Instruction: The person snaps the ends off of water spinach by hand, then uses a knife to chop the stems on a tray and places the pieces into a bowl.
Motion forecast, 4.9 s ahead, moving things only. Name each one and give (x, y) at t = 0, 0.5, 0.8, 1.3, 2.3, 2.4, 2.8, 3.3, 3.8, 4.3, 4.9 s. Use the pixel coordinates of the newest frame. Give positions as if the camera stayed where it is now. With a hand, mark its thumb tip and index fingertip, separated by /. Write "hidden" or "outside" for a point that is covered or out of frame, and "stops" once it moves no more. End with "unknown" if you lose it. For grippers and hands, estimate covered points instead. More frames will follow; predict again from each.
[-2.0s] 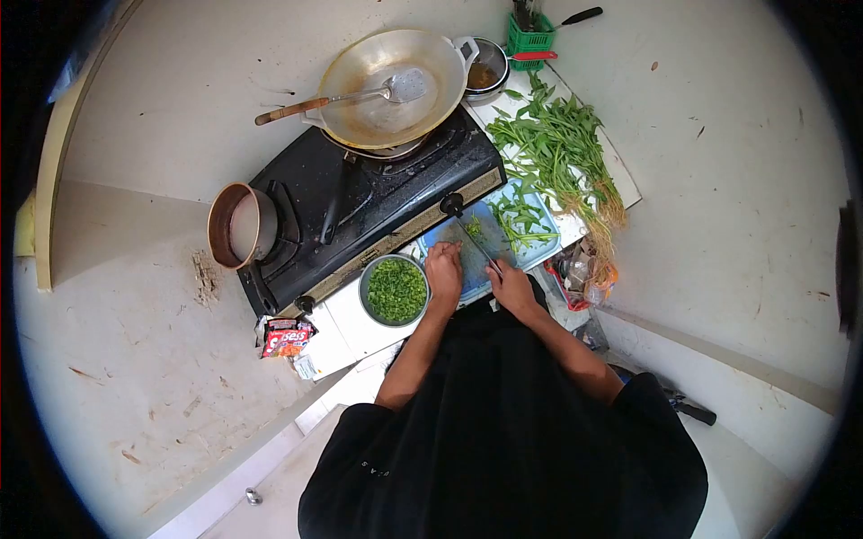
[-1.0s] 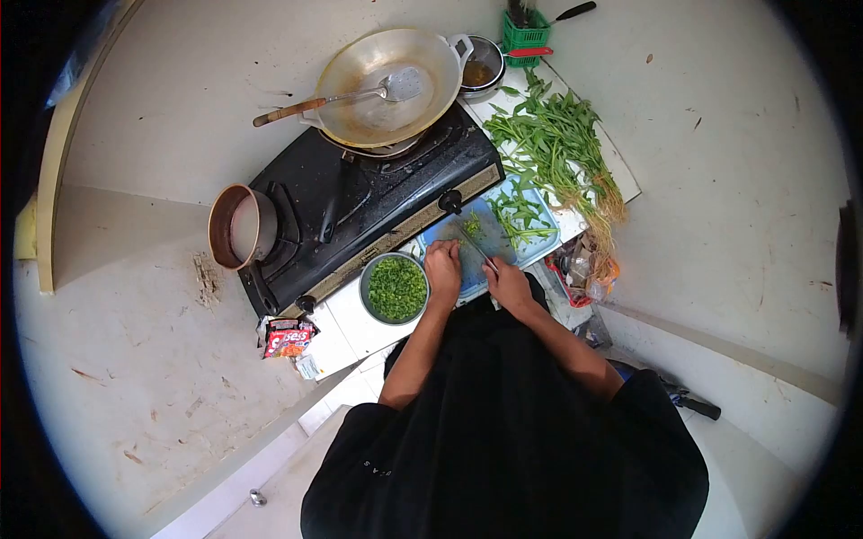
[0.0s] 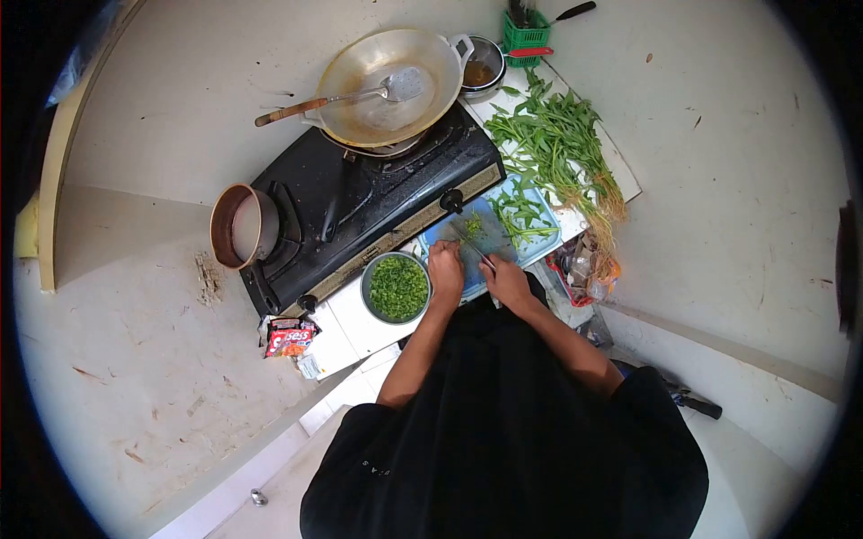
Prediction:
right hand: (482, 262)/(489, 261) (489, 275)/(495, 274) (485, 268)/(491, 266) (491, 274)/(496, 273) (490, 278)/(497, 278) (490, 279)/(497, 279) (483, 268)/(491, 267) (488, 278)/(494, 278) (485, 266)/(493, 265) (492, 276)/(498, 275) (484, 275)/(489, 273)

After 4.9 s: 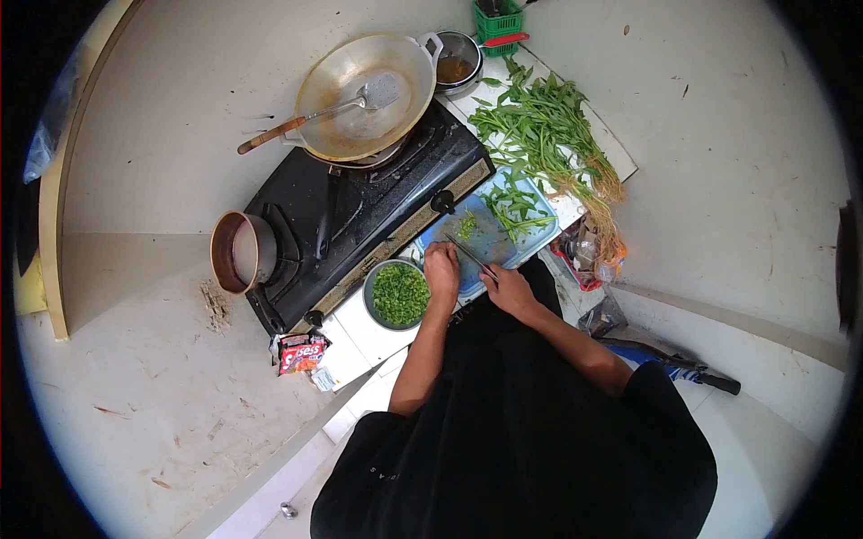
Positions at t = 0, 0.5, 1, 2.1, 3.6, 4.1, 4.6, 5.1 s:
kitchen knife: (471, 256) (462, 246) (502, 239) (515, 242) (541, 231) (542, 226) stops
left hand: (450, 245)/(450, 244) (450, 246)/(449, 246) (448, 232)/(449, 224) (483, 220)/(485, 213) (497, 213)/(500, 209) (524, 220)/(523, 212) (507, 214)/(506, 205) (506, 198)/(512, 189)
right hand: (483, 273)/(489, 270) (476, 262)/(482, 260) (508, 259)/(515, 258) (518, 260)/(522, 260) (539, 252)/(544, 255) (540, 247)/(543, 252) stops

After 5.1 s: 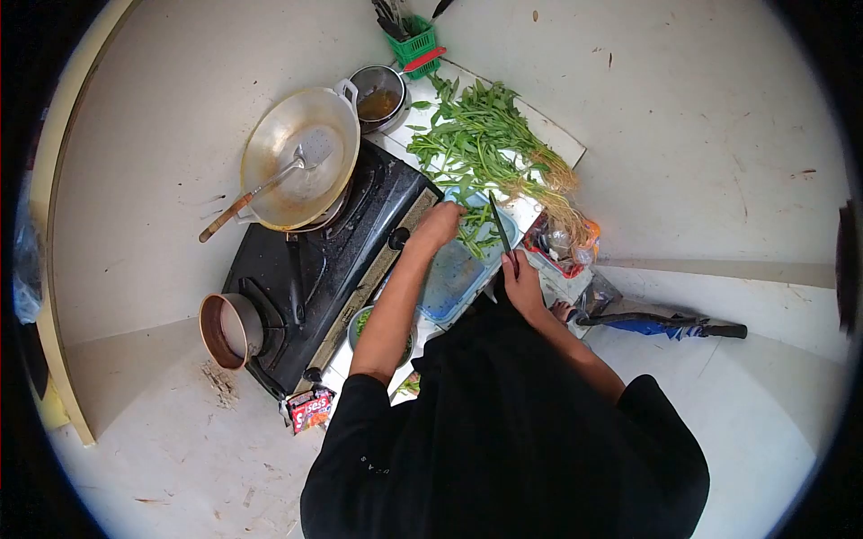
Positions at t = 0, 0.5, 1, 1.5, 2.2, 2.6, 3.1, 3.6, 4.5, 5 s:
kitchen knife: (503, 234) (503, 231) (505, 230) (503, 231) (474, 242) (474, 247) (473, 256) (466, 265) stops
small bunch of water spinach stems: (469, 243) (469, 243) (468, 238) (466, 233) (441, 262) (440, 266) (443, 259) (444, 266) (440, 272) (439, 272)
left hand: (459, 218)/(463, 208) (468, 223)/(468, 217) (487, 216)/(477, 212) (473, 205)/(471, 209) (433, 263)/(432, 267) (434, 276)/(430, 271) (447, 264)/(437, 258) stops
right hand: (504, 254)/(509, 256) (506, 253)/(510, 256) (508, 254)/(512, 257) (506, 253)/(510, 256) (484, 262)/(489, 259) (482, 264)/(489, 262) (481, 273)/(489, 270) (478, 282)/(486, 278) stops

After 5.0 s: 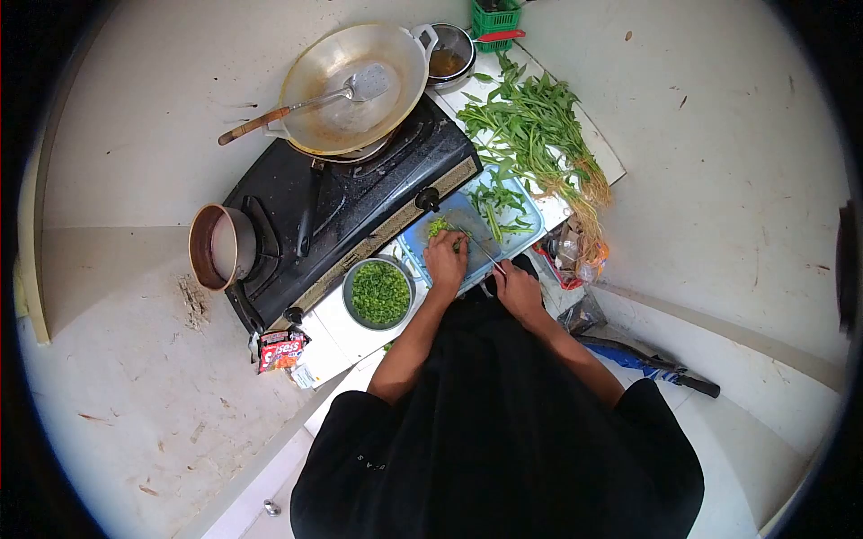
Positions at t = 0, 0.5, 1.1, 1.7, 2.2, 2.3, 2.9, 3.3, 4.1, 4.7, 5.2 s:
kitchen knife: (484, 251) (481, 241) (479, 237) (481, 248) (472, 233) (472, 230) (480, 248) (473, 235) (478, 249) (471, 239) (471, 243)
right hand: (495, 267)/(503, 265) (489, 261)/(497, 260) (484, 252)/(493, 251) (489, 262)/(498, 261) (481, 248)/(489, 248) (480, 247)/(489, 247) (489, 265)/(499, 264) (479, 252)/(487, 250) (490, 267)/(498, 264) (482, 260)/(490, 257) (480, 261)/(490, 258)

